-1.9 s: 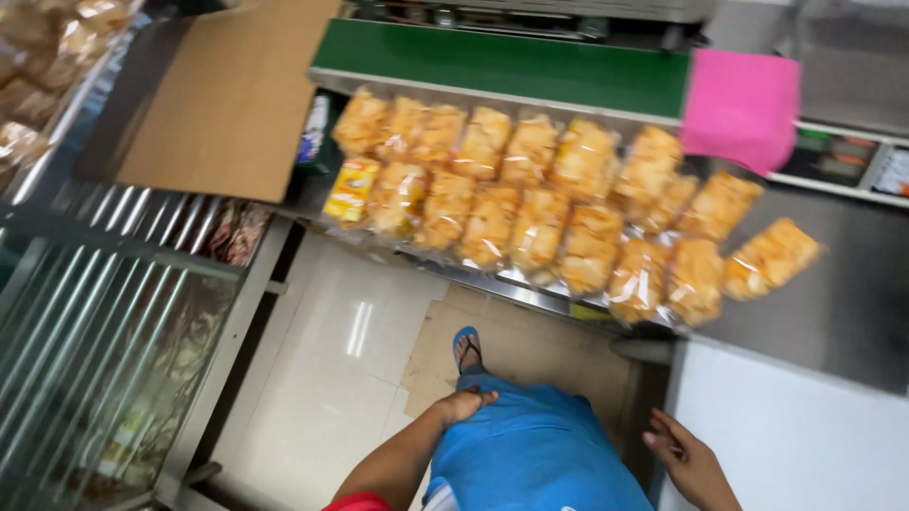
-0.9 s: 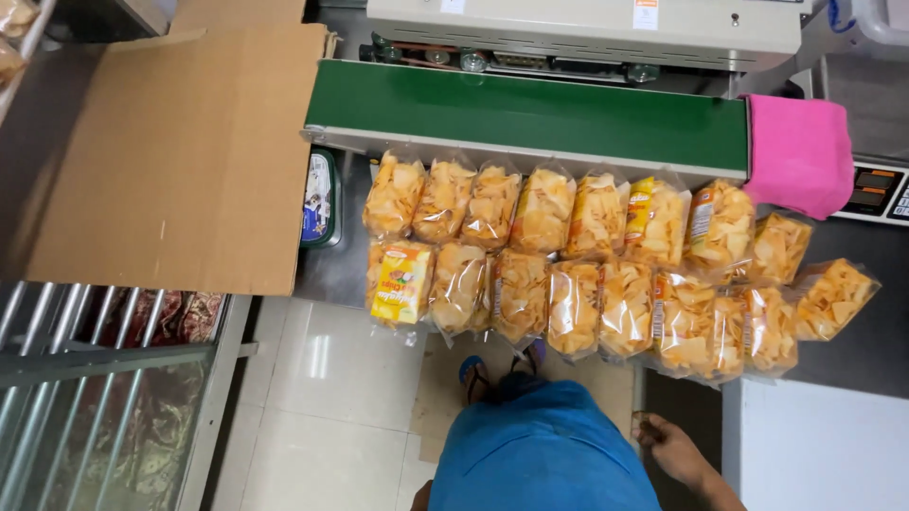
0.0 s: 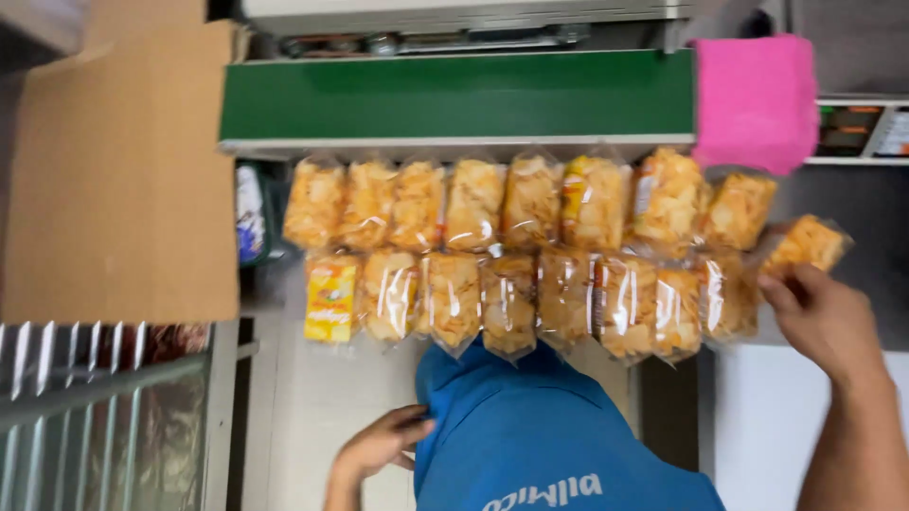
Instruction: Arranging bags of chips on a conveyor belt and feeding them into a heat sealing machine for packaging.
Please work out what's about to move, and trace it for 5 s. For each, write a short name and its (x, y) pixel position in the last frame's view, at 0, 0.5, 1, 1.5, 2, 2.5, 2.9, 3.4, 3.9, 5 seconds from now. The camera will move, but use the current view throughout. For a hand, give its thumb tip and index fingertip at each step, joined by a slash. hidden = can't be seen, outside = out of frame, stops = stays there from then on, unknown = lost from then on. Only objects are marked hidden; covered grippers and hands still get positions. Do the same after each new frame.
clear bag of taro chips with yellow label: (314, 203) (314, 203) (305, 193) (298, 170) (480, 156) (569, 105) (607, 82) (601, 94) (605, 89) (598, 53)
left hand: (434, 420)/(426, 407) (288, 280)/(276, 258) (325, 234)/(277, 187) (284, 233)/(260, 172) (451, 234)/(440, 146) (569, 116)/(564, 90) (603, 78)/(604, 71) (598, 47)/(593, 50) (597, 53)/(580, 63) (603, 40)/(573, 51)
right hand: (765, 282)/(779, 292) (576, 256)/(583, 231) (507, 277)/(513, 241) (466, 206)/(462, 172) (529, 96)/(518, 85) (590, 110)/(595, 95) (620, 94)/(624, 78) (630, 46)/(628, 52) (632, 53)/(630, 64) (624, 43)/(616, 45)

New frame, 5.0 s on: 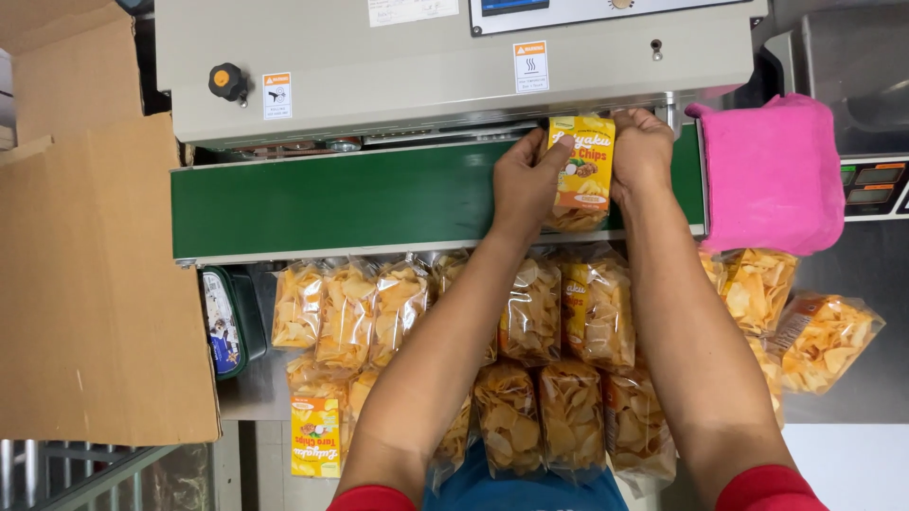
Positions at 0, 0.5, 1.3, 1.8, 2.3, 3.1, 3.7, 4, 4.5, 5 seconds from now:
clear bag of taro chips with yellow label: (579, 172) (552, 174) (494, 196) (444, 223) (231, 337) (231, 337) (231, 337) (317, 253) (322, 238) (302, 229)
clear bag of taro chips with yellow label: (347, 314) (347, 314) (347, 314) (347, 314) (347, 314) (335, 306) (549, 300) (648, 316) (703, 335) (694, 339)
left hand: (585, 134)/(553, 129) (549, 134)/(516, 131) (512, 166)/(473, 156) (481, 186)/(443, 169) (283, 348)/(271, 325) (343, 329)/(288, 287) (414, 272)/(349, 213) (441, 226)/(344, 184) (408, 217)/(317, 189) (379, 211)/(281, 184)
right hand: (609, 115)/(600, 119) (601, 118)/(590, 117) (552, 162)/(555, 143) (536, 178)/(545, 148) (626, 261)/(628, 239) (492, 338)/(482, 298) (553, 365)/(555, 253) (659, 376)/(658, 296) (721, 402)/(717, 300) (711, 409)/(703, 290)

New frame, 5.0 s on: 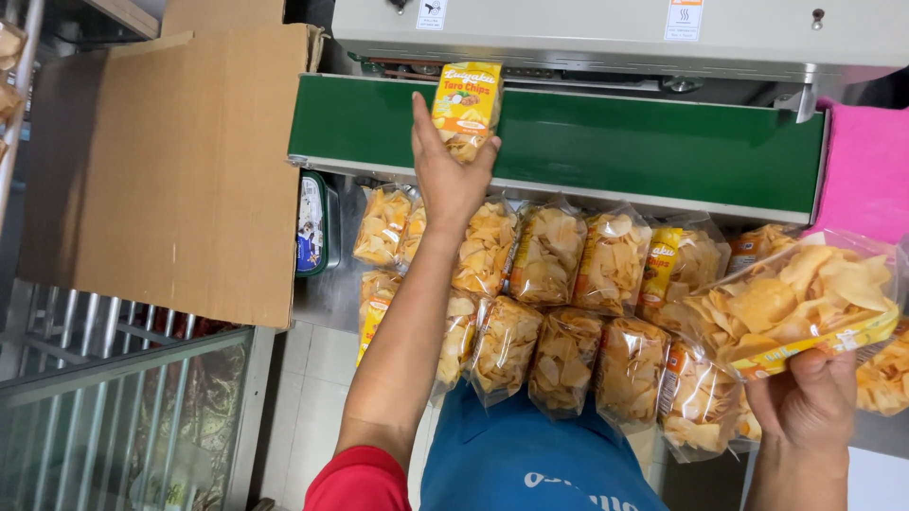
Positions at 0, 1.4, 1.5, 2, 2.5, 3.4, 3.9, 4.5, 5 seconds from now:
clear bag of taro chips with yellow label: (466, 109) (414, 74) stops
clear bag of taro chips with yellow label: (793, 305) (668, 205) (658, 204) (699, 137) (737, 128) (730, 119) (730, 105) (713, 94) (650, 64)
left hand: (493, 139)/(413, 94) (605, 163)/(599, 118) (631, 159)/(641, 133) (680, 166)/(676, 149) (706, 110)/(710, 109) (734, 131)/(714, 104) (736, 110)/(683, 91) (711, 99)/(663, 86) (637, 117)/(597, 99)
right hand: (812, 356)/(811, 261) (642, 262)/(712, 156) (622, 256)/(698, 145) (685, 166)/(696, 154) (720, 127)/(725, 120) (747, 105)/(739, 116) (733, 93)/(722, 98) (729, 96)/(730, 84) (733, 170)/(733, 160)

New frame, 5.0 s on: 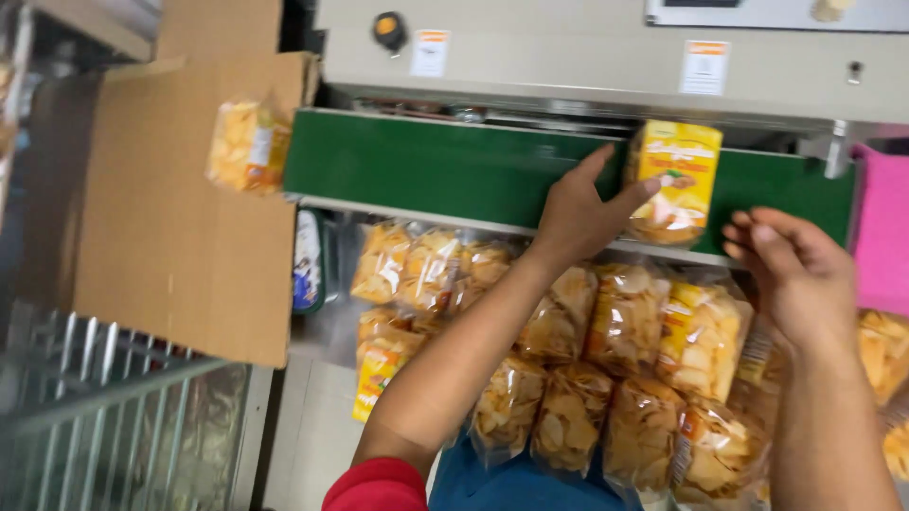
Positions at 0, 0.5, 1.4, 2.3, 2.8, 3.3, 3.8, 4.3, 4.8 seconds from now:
clear bag of taro chips with yellow label: (250, 146) (250, 146) (250, 146) (244, 171) (190, 190) (127, 218) stops
clear bag of taro chips with yellow label: (672, 182) (510, 252) (510, 252) (510, 252) (510, 252) (405, 209) (459, 199) (447, 191) (325, 180)
left hand: (652, 183)/(607, 147) (510, 256)/(491, 211) (344, 180)/(280, 153) (237, 214)/(221, 193) (194, 204)/(178, 211) (525, 206)/(449, 144) (499, 190)/(418, 132) (478, 195)/(401, 141) (395, 248)/(340, 201)
right hand: (756, 229)/(756, 217) (746, 312)/(744, 295) (737, 375)/(739, 349) (759, 353)/(764, 330) (705, 360)/(710, 339) (686, 383)/(691, 351) (729, 399)/(736, 373) (723, 391)/(728, 365) (707, 380)/(710, 354)

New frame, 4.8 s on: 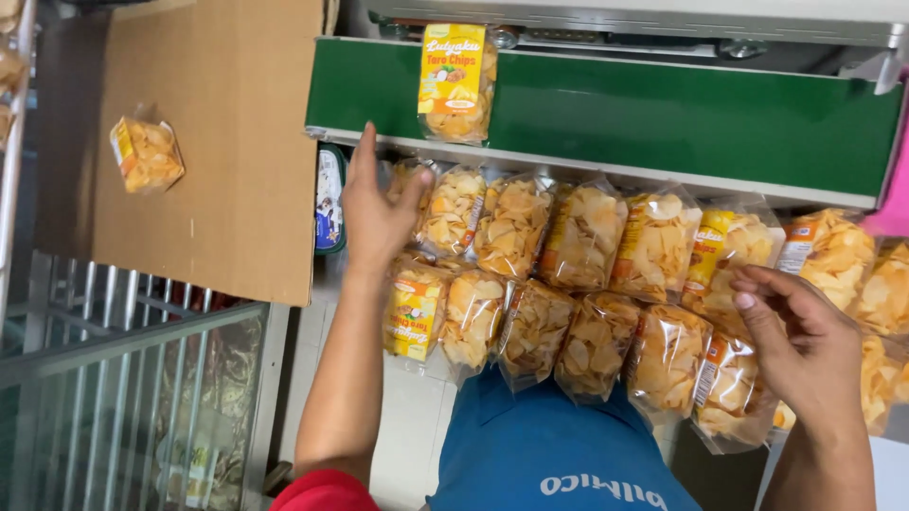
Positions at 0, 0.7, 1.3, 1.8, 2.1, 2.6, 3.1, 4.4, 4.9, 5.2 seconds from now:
clear bag of taro chips with yellow label: (456, 82) (456, 82) (456, 82) (456, 82) (456, 82) (456, 82) (456, 82) (278, 83) (270, 87) (334, 104)
clear bag of taro chips with yellow label: (415, 308) (420, 311) (399, 256) (606, 170) (673, 237) (755, 219) (763, 207) hidden hidden hidden
left hand: (425, 174)/(370, 125) (413, 321)/(363, 264) (393, 278)/(366, 219) (575, 202)/(547, 146) (709, 229)/(706, 207) (780, 179)/(793, 167) (793, 157)/(791, 157) (289, 86)/(215, 63) (264, 127)/(195, 59) (314, 155)/(231, 51)
right hand: (740, 299)/(744, 274) (663, 276)/(663, 245) (646, 275)/(642, 240) (679, 240)/(684, 239) (705, 215)/(707, 207) (791, 193)/(812, 172) (820, 184)/(826, 174) unknown

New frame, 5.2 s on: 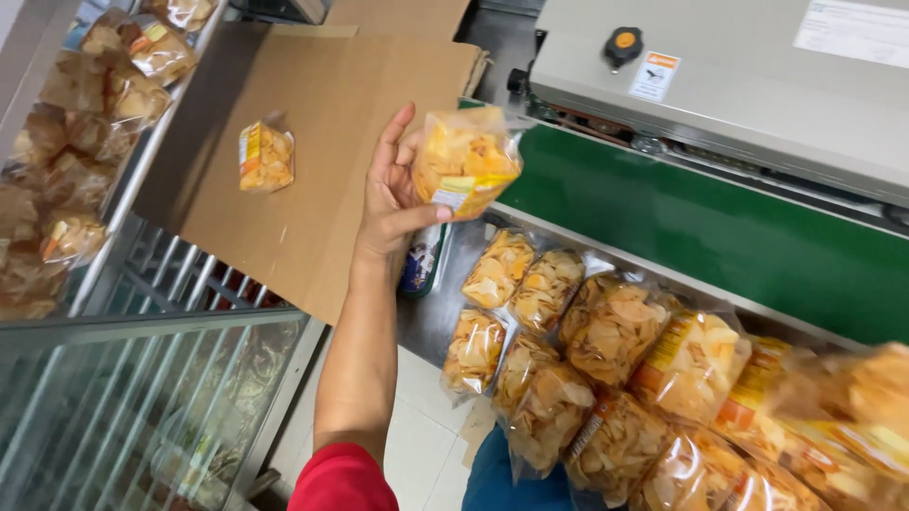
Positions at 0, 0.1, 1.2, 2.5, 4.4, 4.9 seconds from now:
clear bag of taro chips with yellow label: (467, 163) (514, 181) outside outside (543, 223) (354, 183)
clear bag of taro chips with yellow label: hidden (840, 414) (892, 457) (874, 460) (777, 370) hidden
left hand: (453, 218)/(407, 107) (489, 240)/(460, 118) (869, 432)/(883, 285) (845, 304)/(848, 307) (487, 178)/(484, 174) (330, 158)/(326, 154)

